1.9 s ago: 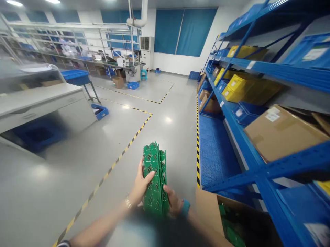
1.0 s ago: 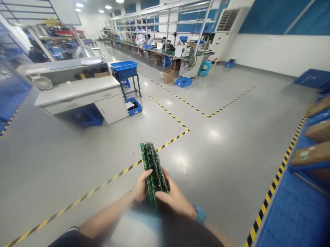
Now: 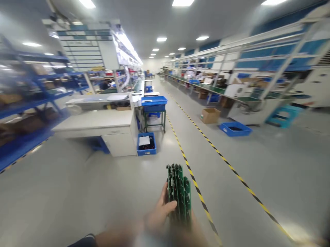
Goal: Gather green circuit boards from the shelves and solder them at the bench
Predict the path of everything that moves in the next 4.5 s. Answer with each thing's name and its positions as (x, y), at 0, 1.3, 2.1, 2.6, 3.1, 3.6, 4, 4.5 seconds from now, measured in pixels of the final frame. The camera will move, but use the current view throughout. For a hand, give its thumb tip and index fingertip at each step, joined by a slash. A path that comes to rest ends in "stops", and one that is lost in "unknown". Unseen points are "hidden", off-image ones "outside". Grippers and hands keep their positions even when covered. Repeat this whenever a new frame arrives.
stack of green circuit boards: (178, 196) (190, 103) (187, 90) (178, 86) (169, 85) (160, 83) (149, 87) (143, 88)
left hand: (174, 201)/(166, 180) (189, 101)/(191, 102) (186, 89)/(186, 91) (178, 86)/(178, 87) (169, 85)/(168, 85) (159, 82)/(158, 84) (145, 91)/(143, 92) (140, 95)/(138, 96)

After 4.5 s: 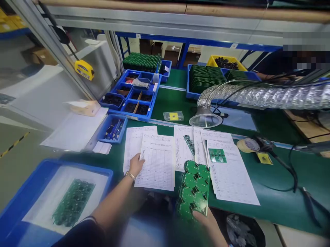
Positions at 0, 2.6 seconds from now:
printed paper sheet: (156, 161) (173, 123)
left hand: (143, 160)/(142, 152) (166, 116)/(165, 116)

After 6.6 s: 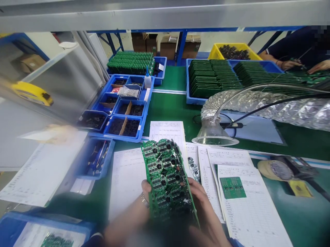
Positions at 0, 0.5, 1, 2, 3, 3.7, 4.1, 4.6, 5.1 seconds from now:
stack of green circuit boards: (168, 184) (172, 181) (172, 183) (177, 183) (181, 184) (180, 184) (179, 183) (170, 153) (169, 144)
right hand: (186, 216)/(186, 187) (186, 215)/(194, 183) (184, 222)/(193, 188) (189, 224)/(198, 180) (202, 228)/(202, 183) (194, 227)/(200, 184) (191, 221)/(198, 180) (168, 159)/(178, 148) (165, 146)/(173, 139)

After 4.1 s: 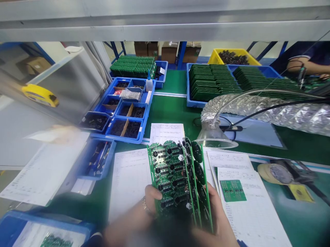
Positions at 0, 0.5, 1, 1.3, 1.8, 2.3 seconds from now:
stack of green circuit boards: (179, 185) (170, 155) (169, 146) (171, 144) (170, 136) (170, 136)
left hand: (166, 192)/(185, 183) (168, 146)/(174, 147) (167, 139)/(164, 136) (164, 155)/(158, 146) outside unknown
right hand: (190, 220)/(197, 181) (169, 161)/(178, 150) (165, 148)/(173, 140) (167, 151)/(176, 143) (159, 180)/(163, 164) outside

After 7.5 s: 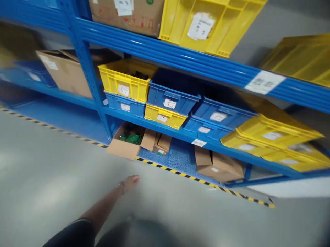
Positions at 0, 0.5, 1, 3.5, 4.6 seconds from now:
small taped cardboard box: (163, 143) (163, 143) (163, 143) (164, 148) (168, 148)

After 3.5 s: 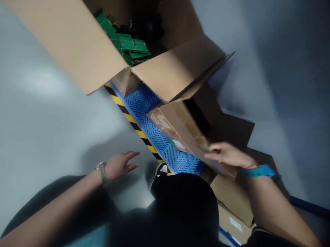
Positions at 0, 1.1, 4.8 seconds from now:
small taped cardboard box: (193, 130) (194, 132) (185, 128)
left hand: (138, 165)/(139, 154) (138, 157)/(136, 149) (162, 120)/(159, 107)
right hand: (199, 163)/(208, 163) (178, 144)/(178, 139) (183, 132)/(183, 133)

